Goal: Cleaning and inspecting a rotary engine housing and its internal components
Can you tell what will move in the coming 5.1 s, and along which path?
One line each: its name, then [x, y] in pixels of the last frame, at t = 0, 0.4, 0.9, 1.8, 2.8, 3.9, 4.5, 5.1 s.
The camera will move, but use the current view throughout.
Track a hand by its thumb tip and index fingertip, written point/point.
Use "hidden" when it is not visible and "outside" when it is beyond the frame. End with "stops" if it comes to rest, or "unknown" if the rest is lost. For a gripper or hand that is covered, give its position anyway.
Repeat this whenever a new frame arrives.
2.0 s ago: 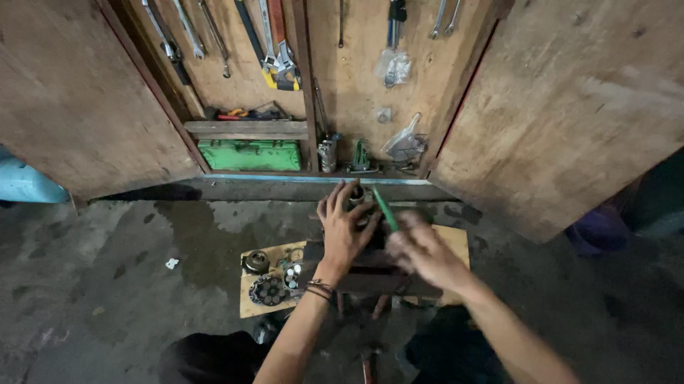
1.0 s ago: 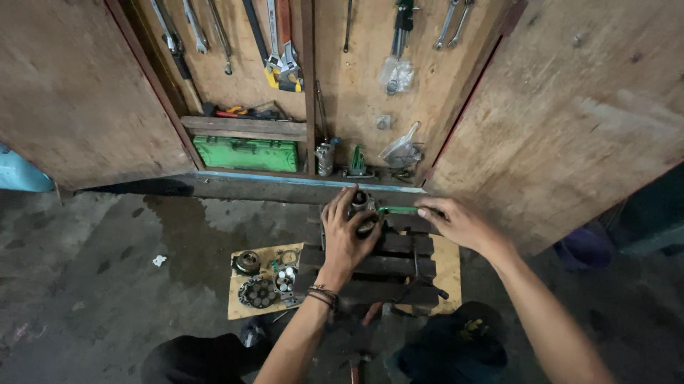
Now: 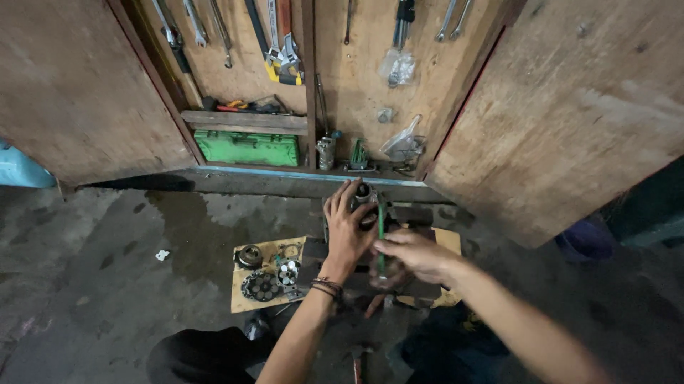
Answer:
green wrench: [381, 241] [356, 231] [414, 212] [404, 194] [367, 238] [407, 196] [407, 205] [356, 225]
left hand: [381, 215]/[377, 206] [380, 217]/[374, 207] [382, 217]/[376, 209] [380, 210]/[374, 207] [382, 216]/[374, 204] [380, 213]/[375, 207] [381, 214]/[375, 206] [374, 211]/[375, 192]
right hand: [375, 243]/[372, 247] [352, 224]/[339, 225] [421, 221]/[420, 211] [416, 191]/[409, 189] [349, 241]/[360, 230] [419, 196]/[405, 186] [414, 206]/[414, 199] [352, 213]/[348, 218]

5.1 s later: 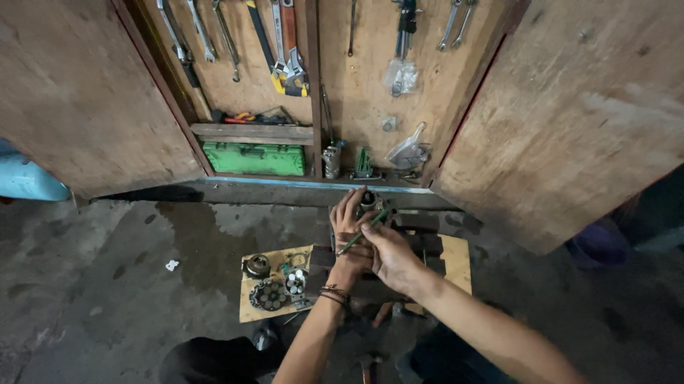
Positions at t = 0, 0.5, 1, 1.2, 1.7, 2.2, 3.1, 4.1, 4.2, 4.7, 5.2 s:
green wrench: [363, 231] [402, 230] [415, 207] [414, 204] [407, 200] [420, 221] [403, 222] [401, 196] [401, 198] [404, 202] [360, 239]
left hand: [381, 219]/[382, 199] [389, 221]/[384, 215] [387, 223]/[383, 215] [387, 221]/[382, 214] [389, 222]/[382, 214] [386, 220]/[381, 214] [391, 221]/[382, 213] [386, 219]/[379, 214] [387, 221]/[380, 215] [386, 220]/[381, 213] [379, 216]/[379, 208]
right hand: [359, 220]/[355, 225] [404, 241]/[398, 237] [421, 203]/[409, 196] [424, 202]/[408, 195] [414, 196]/[402, 194] [413, 216]/[413, 225] [411, 227]/[404, 220] [406, 191]/[396, 192] [405, 192]/[397, 193] [408, 200]/[402, 202] [363, 225]/[358, 228]

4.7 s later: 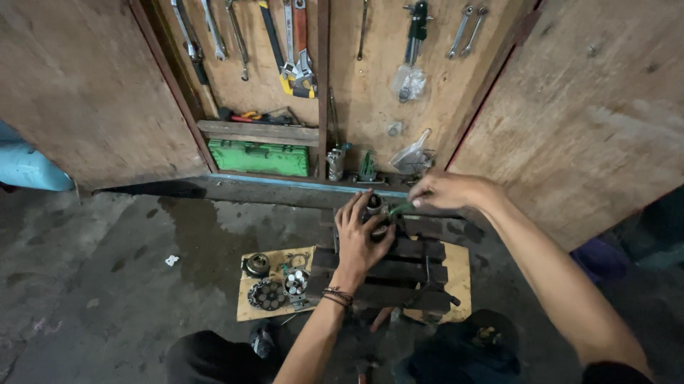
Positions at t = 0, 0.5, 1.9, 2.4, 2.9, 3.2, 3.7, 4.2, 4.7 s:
green wrench: [410, 206] [366, 242] [410, 203] [411, 235] [373, 247] [411, 231] [414, 207] [405, 201] [407, 206]
right hand: [415, 204]/[408, 206] [370, 228]/[364, 231] [417, 201]/[403, 202] [410, 237]/[406, 236] [372, 233]/[367, 232] [415, 236]/[409, 229] [420, 204]/[404, 199] [408, 201]/[395, 199] [409, 197]/[403, 198]

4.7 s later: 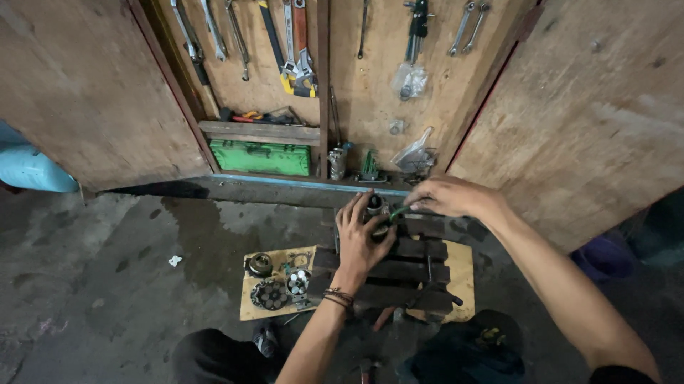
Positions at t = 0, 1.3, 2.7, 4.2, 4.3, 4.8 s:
green wrench: [410, 207] [418, 216] [420, 229] [411, 210] [411, 210] [407, 205]
right hand: [412, 198]/[406, 199] [422, 215]/[403, 203] [418, 232]/[414, 228] [417, 211]/[408, 209] [411, 210]/[406, 209] [407, 210]/[400, 210]

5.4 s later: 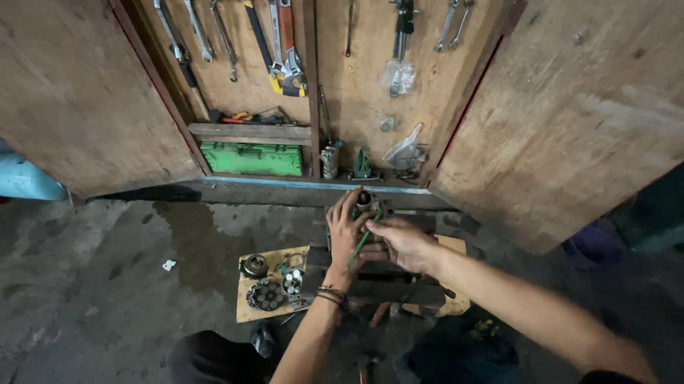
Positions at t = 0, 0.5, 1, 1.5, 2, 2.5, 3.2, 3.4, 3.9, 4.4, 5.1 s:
green wrench: [363, 239] [412, 236] [403, 207] [406, 219] [363, 240] [407, 217] [396, 204] [394, 204] [368, 244] [408, 241] [408, 207]
right hand: [364, 222]/[365, 233] [405, 230]/[399, 223] [408, 207]/[392, 200] [401, 219]/[408, 232] [360, 216]/[360, 226] [404, 214]/[399, 213] [404, 201]/[388, 203] [400, 194]/[385, 190] [372, 223]/[374, 227] [401, 232]/[397, 216] [412, 205]/[396, 200]

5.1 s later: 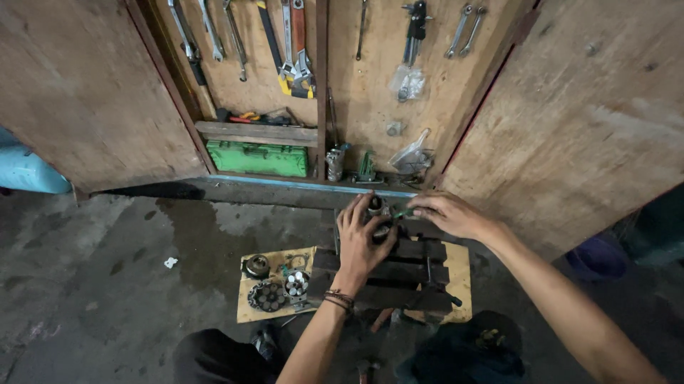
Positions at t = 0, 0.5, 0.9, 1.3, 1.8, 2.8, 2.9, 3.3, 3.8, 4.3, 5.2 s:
green wrench: [417, 211] [411, 212] [406, 210] [418, 234] [385, 254] [409, 212] [408, 212] [384, 252] [418, 251] [414, 213] [408, 212]
right hand: [421, 209]/[405, 204] [411, 210]/[397, 207] [403, 210]/[393, 209] [407, 230]/[400, 231] [380, 225]/[379, 226] [412, 211]/[398, 204] [416, 212]/[401, 207] [380, 227]/[390, 227] [406, 225]/[400, 225] [412, 211]/[397, 204] [404, 220]/[405, 219]

